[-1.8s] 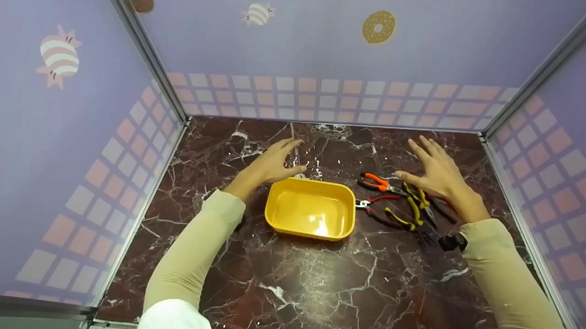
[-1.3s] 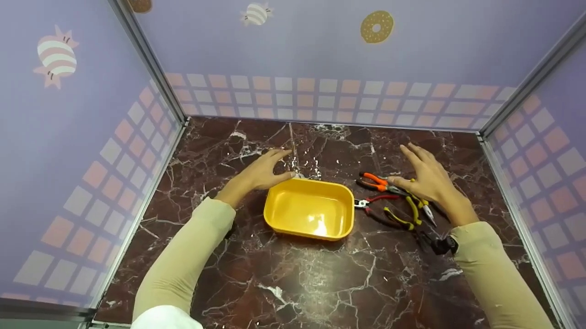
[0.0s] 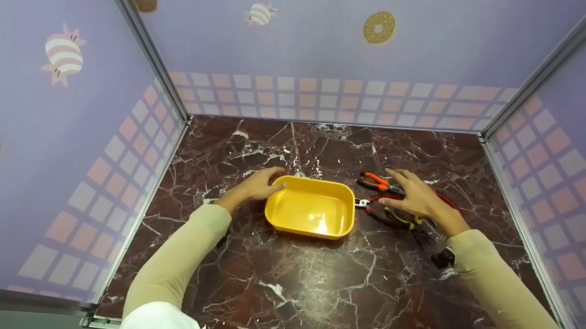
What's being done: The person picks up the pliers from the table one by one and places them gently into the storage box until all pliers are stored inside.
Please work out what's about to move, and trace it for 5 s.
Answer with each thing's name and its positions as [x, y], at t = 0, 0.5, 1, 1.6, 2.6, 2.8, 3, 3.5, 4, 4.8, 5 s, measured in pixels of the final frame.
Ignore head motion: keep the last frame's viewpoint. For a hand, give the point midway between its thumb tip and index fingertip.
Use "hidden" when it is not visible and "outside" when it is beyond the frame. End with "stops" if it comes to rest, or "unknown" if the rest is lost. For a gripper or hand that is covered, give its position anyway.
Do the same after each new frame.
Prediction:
right hand: [379, 181] [377, 189] [375, 195] [373, 200] [368, 204] [367, 203] [367, 203] [365, 202] [369, 205] [374, 196] [376, 195]

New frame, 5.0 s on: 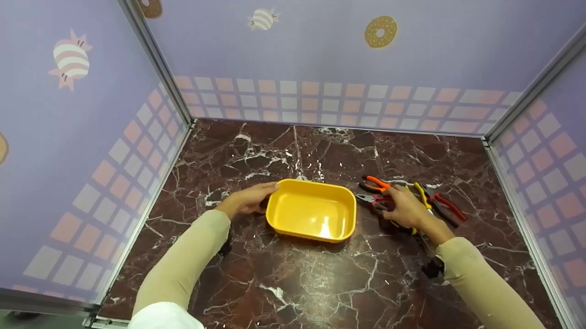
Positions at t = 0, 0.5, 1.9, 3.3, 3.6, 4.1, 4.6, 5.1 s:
red and black combination pliers: [379, 202] [379, 197] [375, 194] [365, 198] [365, 198] [363, 198] stops
right hand: [378, 199] [379, 195] [373, 193] [365, 195] stops

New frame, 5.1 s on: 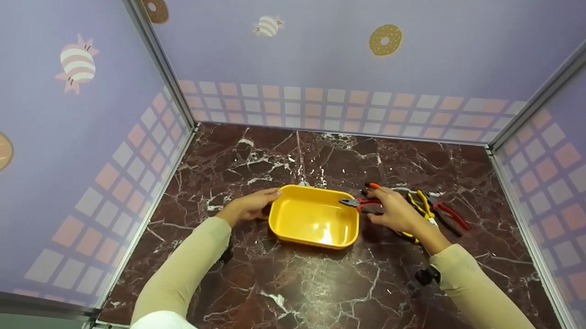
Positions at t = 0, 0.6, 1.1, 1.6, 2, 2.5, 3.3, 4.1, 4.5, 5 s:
red and black combination pliers: [363, 206] [353, 204] [346, 205] [339, 207] [335, 207] [331, 207] [322, 214] [319, 216] stops
right hand: [363, 202] [352, 201] [345, 203] [338, 205] [334, 205] [330, 206] [323, 213] [318, 216] stops

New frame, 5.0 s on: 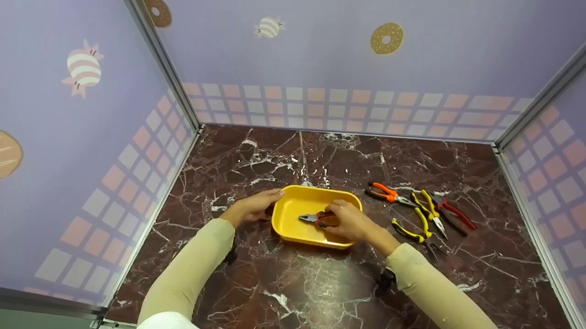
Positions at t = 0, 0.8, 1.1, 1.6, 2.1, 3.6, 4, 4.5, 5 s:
right hand: [322, 218] [323, 223] [324, 223] [324, 222] [322, 218] [345, 197] [352, 193] [360, 188] [371, 183]

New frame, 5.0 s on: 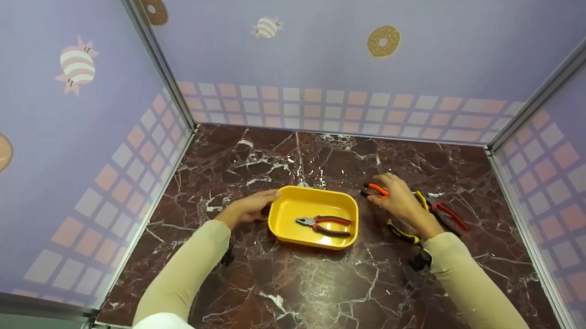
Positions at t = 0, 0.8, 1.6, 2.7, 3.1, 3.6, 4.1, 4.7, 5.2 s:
orange and black pliers: [380, 193] [380, 193] [380, 193] [380, 194] [381, 194] [380, 194] [379, 195] [371, 191] [363, 189]
right hand: [367, 184] [376, 186] [379, 193] [381, 192] [381, 193] [381, 193] [379, 193] [371, 189] [363, 187]

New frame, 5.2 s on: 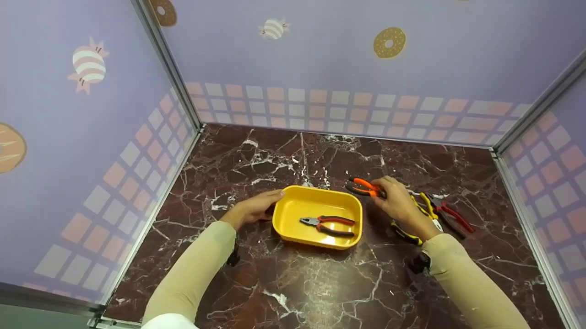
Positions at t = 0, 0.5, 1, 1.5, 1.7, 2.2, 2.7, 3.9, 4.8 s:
orange and black pliers: [368, 189] [366, 189] [363, 188] [358, 190] [354, 191] [350, 193] [345, 196] [336, 201] [326, 205]
right hand: [367, 187] [363, 187] [360, 186] [355, 188] [353, 189] [348, 191] [343, 194] [333, 199] [324, 202]

